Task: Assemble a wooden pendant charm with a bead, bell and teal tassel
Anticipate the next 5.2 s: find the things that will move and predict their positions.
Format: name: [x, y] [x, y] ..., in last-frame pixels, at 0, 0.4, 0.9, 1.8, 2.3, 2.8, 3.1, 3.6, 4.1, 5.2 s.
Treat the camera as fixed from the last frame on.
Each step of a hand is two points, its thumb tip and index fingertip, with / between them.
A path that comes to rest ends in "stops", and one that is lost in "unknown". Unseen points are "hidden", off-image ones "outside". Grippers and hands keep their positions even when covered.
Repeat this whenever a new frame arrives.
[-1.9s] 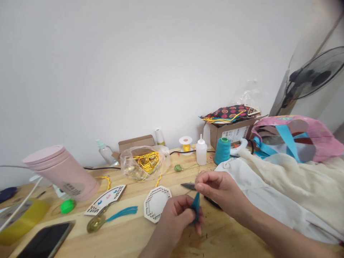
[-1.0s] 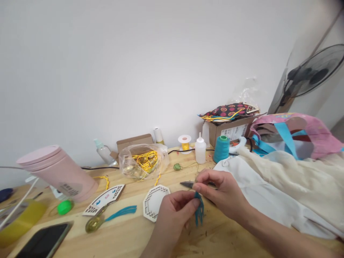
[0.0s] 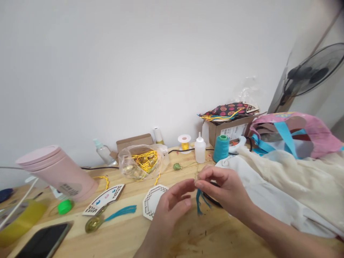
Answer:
teal tassel: [199, 200] [197, 200] [204, 194] [207, 192] [209, 194] [203, 205] [205, 194] [199, 213] [204, 197] [203, 215]
left hand: [192, 198]/[196, 184] [200, 201]/[206, 209] [201, 219]/[207, 222] [196, 203]/[202, 210] [212, 254]/[224, 252] [204, 214]/[214, 213] [199, 211]/[205, 206] [200, 208]/[205, 211] [197, 216]/[205, 216] [205, 222]/[217, 226]
right hand: [195, 181]/[200, 187] [195, 185]/[200, 191] [202, 171]/[206, 175] [204, 169]/[207, 174] [206, 167]/[208, 174] [197, 179]/[202, 182] [200, 171]/[204, 176] [191, 188]/[197, 192] [199, 172]/[204, 177] [194, 188]/[199, 190]

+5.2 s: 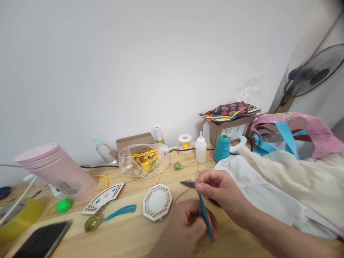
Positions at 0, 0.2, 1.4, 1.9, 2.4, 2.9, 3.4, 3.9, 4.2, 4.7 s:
teal tassel: [205, 215] [210, 203] [211, 194] [203, 213] [209, 198] [198, 214] [185, 203] [174, 192] [190, 203] [180, 195]
left hand: [206, 222]/[218, 226] [200, 240]/[221, 250] [212, 241]/[211, 256] [207, 207]/[206, 222] outside [198, 197]/[201, 201] [180, 184]/[181, 183] [167, 178]/[169, 176] [185, 188]/[191, 185] [172, 179]/[178, 177]
right hand: [196, 187]/[200, 190] [202, 178]/[206, 182] [207, 166]/[209, 172] [195, 182]/[199, 184] [203, 169]/[206, 175] [192, 190]/[194, 196] [189, 205]/[195, 220] [198, 199]/[200, 210] [191, 191]/[182, 198] [186, 208]/[193, 221]

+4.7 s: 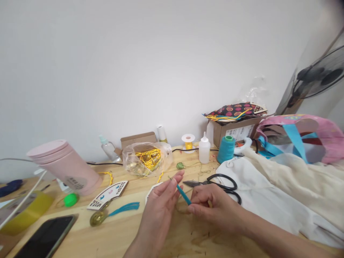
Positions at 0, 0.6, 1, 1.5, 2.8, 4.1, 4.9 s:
teal tassel: [183, 194] [189, 204] [182, 201] [176, 190] [157, 211] [142, 213] [176, 199]
black scissors: [212, 186] [212, 186] [212, 186] [212, 186] [212, 186] [212, 186] [221, 188]
olive green cord piece: [180, 209] [180, 209] [180, 209] [180, 209] [180, 209] [180, 209] [191, 189]
left hand: [175, 179]/[181, 176] [181, 184]/[184, 186] [172, 180]/[174, 178] [164, 179]/[166, 174] [155, 174]/[160, 179] [155, 186]/[159, 192] [178, 199]/[180, 204]
right hand: [188, 208]/[195, 221] [194, 201]/[191, 199] [197, 225]/[205, 241] [198, 181]/[201, 189] [207, 165]/[215, 183] [187, 193]/[182, 186] [217, 189]/[210, 181]

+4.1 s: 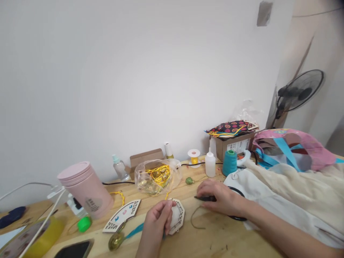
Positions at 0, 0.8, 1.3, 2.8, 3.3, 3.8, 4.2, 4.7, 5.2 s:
teal tassel: [165, 228] [192, 214] [172, 198] stops
black scissors: [218, 201] [232, 200] [244, 195] hidden [242, 201] [240, 200] [245, 189] [279, 180] [253, 208]
olive green cord piece: [192, 217] [206, 202] hidden hidden hidden hidden hidden hidden hidden
left hand: [174, 200]/[177, 207] [194, 213]/[196, 218] [183, 189]/[180, 188] [181, 189]/[179, 189] [181, 189]/[179, 190] stops
right hand: [202, 207]/[197, 200] [229, 201]/[221, 193] [208, 191]/[205, 190] unknown

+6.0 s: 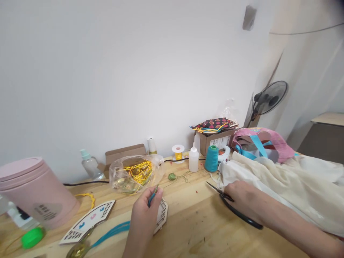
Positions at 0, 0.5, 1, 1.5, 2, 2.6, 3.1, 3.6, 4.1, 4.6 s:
black scissors: [230, 202] [210, 197] [215, 206] [244, 204] [238, 197] [218, 195] [217, 191] [217, 195] [229, 188] [222, 194]
white cloth: [261, 189] [261, 189] [261, 189] [261, 185] [265, 181] [268, 187] [265, 185] [263, 184] [259, 180] [260, 183]
left hand: [163, 189]/[163, 189] [163, 189]/[162, 188] [162, 188]/[162, 190] [163, 189]/[162, 189] [164, 189]/[163, 189] [166, 190]/[165, 192] [165, 191]/[164, 192] [166, 191]/[165, 191] [167, 190]/[166, 197] [167, 191]/[165, 195]
right hand: [223, 196]/[227, 203] [211, 194]/[213, 197] [217, 199]/[218, 203] [242, 196]/[241, 199] [237, 190]/[235, 191] [222, 190]/[222, 193] [220, 191]/[220, 195] [220, 190]/[220, 193] [232, 184]/[232, 186] [224, 186]/[225, 190]

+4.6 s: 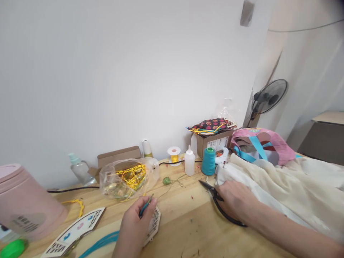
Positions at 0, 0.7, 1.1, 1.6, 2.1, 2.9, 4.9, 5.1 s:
teal tassel: [144, 208] [142, 207] [142, 207] [142, 208] [140, 208] [140, 208] [184, 226] [164, 226]
black scissors: [219, 199] [222, 190] [214, 194] [222, 192] [215, 188] [213, 186] hidden hidden
white cloth: [258, 195] [254, 187] [251, 184] [250, 182] [250, 183] [250, 184] [250, 194] [250, 194]
left hand: [159, 198]/[158, 201] [158, 198]/[156, 199] [156, 197]/[154, 199] [156, 198]/[154, 201] [155, 198]/[153, 200] [154, 198]/[153, 202] [197, 217]/[199, 227] [182, 216]/[180, 235]
right hand: [221, 191]/[222, 195] [225, 190]/[224, 194] [219, 191]/[218, 195] [228, 188]/[226, 192] [221, 184]/[220, 189] [217, 183]/[217, 186] unknown

